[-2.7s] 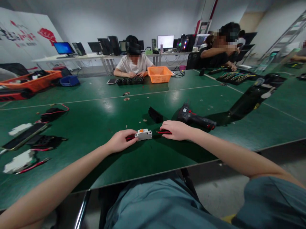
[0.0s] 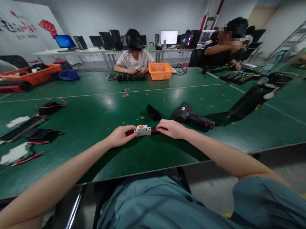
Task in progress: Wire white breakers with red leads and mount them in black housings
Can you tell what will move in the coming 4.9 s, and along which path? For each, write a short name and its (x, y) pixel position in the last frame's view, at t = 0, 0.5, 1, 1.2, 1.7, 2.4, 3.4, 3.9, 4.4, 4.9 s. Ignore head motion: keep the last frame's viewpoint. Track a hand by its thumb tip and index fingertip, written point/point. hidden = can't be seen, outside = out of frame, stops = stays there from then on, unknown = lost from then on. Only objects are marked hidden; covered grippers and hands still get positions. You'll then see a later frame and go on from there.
white circuit breaker: (142, 130) (143, 131) (143, 131) (143, 131) (143, 131) (148, 130) stops
black and red cordless drill: (192, 118) (192, 118) (192, 118) (192, 118) (192, 118) (186, 115) (192, 137) stops
left hand: (137, 135)/(139, 131) (137, 135)/(139, 130) (135, 136)/(136, 127) (132, 132)/(135, 125) (131, 134)/(137, 126) (141, 144)/(150, 133) stops
right hand: (159, 130)/(157, 131) (159, 133)/(157, 131) (163, 135)/(158, 128) (163, 131)/(159, 125) (172, 115)/(168, 112) (186, 119)/(191, 117) (196, 155)/(185, 146) (195, 154)/(184, 144) stops

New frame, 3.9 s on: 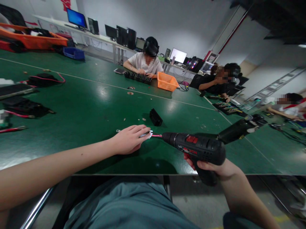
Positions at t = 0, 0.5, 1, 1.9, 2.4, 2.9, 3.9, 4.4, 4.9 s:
white circuit breaker: (150, 134) (150, 133) (150, 134) (150, 133) (150, 133) (150, 133) (149, 133) (140, 132) (135, 132)
red lead wire: (157, 136) (157, 136) (157, 136) (157, 136) (157, 136) (157, 136) (157, 136) (154, 137) (149, 134)
black and red cordless drill: (198, 149) (197, 150) (198, 150) (204, 139) (182, 126) (183, 128) (197, 132) stops
black plastic housing: (156, 117) (156, 117) (156, 117) (156, 117) (156, 117) (156, 117) (157, 119) (154, 123) (153, 123)
left hand: (140, 143)/(151, 136) (141, 142)/(151, 136) (141, 143)/(151, 136) (141, 141)/(151, 135) (141, 143)/(151, 135) (141, 143)/(151, 136) (138, 139)/(151, 134) (137, 135)/(145, 129) (138, 133)/(142, 128)
right hand: (197, 165)/(185, 154) (195, 166)/(184, 155) (196, 166)/(183, 154) (197, 155)/(188, 144) (180, 130)/(186, 129) (184, 131)/(186, 130) (167, 122)/(165, 116) (166, 127)/(160, 123) (163, 129)/(159, 123)

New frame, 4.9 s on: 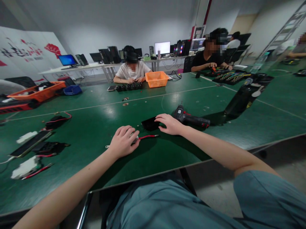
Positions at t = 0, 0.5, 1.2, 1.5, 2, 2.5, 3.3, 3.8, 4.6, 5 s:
black plastic housing: (151, 123) (153, 122) (160, 123) (160, 124) (161, 124) (161, 129) (160, 126) (161, 130) (162, 131) (160, 134)
right hand: (160, 126)/(155, 122) (158, 129)/(159, 127) (162, 120)/(163, 126) (162, 122)/(160, 124) (161, 129)/(170, 129) (165, 135)/(164, 128) (164, 132)/(156, 121) (164, 136)/(157, 126) (166, 137)/(157, 128) (163, 139)/(155, 129)

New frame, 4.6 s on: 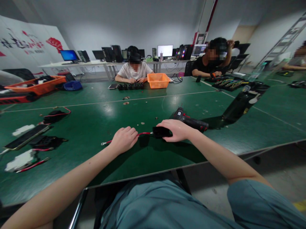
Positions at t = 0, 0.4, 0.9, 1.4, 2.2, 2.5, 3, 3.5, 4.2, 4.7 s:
black plastic housing: (162, 132) (160, 134) (158, 135) (153, 137) (153, 137) (153, 137) (152, 136) (151, 135) (150, 135) (154, 135)
right hand: (165, 138)/(157, 128) (163, 139)/(155, 129) (160, 143)/(152, 129) (158, 120)/(157, 116) (157, 126)/(153, 127) (156, 128)/(153, 127) (152, 132)/(151, 132) (152, 132)/(150, 131) (152, 134)/(149, 130) (157, 141)/(148, 132)

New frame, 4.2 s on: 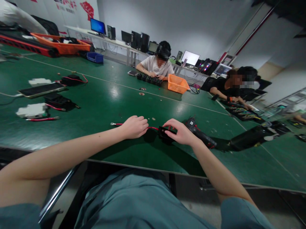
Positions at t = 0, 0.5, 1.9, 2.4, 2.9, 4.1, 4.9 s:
right hand: (166, 132)/(163, 128) (166, 141)/(162, 129) (167, 139)/(163, 133) stops

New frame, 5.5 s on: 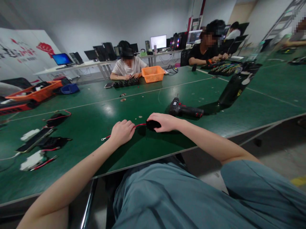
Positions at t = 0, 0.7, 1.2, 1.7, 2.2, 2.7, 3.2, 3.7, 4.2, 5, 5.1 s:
black and red cordless drill: (185, 110) (182, 109) (181, 109) (183, 86) (172, 104) (166, 104) (166, 104) stops
right hand: (156, 129)/(147, 123) (166, 113)/(163, 108) (179, 114)/(181, 111) (182, 85)/(176, 99) (168, 99)/(164, 112) (161, 101)/(158, 113) stops

